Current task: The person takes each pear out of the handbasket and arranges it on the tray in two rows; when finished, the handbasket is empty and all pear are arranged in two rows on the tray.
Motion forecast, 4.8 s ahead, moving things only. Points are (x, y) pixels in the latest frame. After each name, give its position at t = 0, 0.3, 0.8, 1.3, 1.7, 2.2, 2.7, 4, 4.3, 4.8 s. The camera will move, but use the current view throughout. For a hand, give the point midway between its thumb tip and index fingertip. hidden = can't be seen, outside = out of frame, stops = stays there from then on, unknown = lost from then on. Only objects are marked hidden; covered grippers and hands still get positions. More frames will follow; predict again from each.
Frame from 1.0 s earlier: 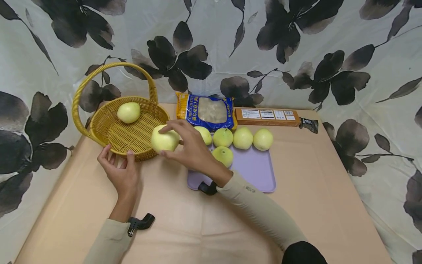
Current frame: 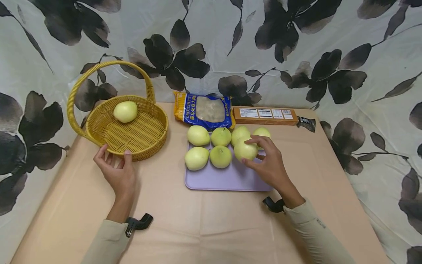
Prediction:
pale yellow-green pear: (245, 149) (242, 157) stops
pale yellow-green pear: (125, 111) (125, 111) (125, 111) (125, 111) (125, 111) (125, 111) (124, 112) (129, 129) (134, 126) (173, 130)
right hand: (244, 152) (240, 159) (240, 156) (210, 137) (162, 126) (124, 115) (118, 112) (121, 131) (125, 128) (164, 133)

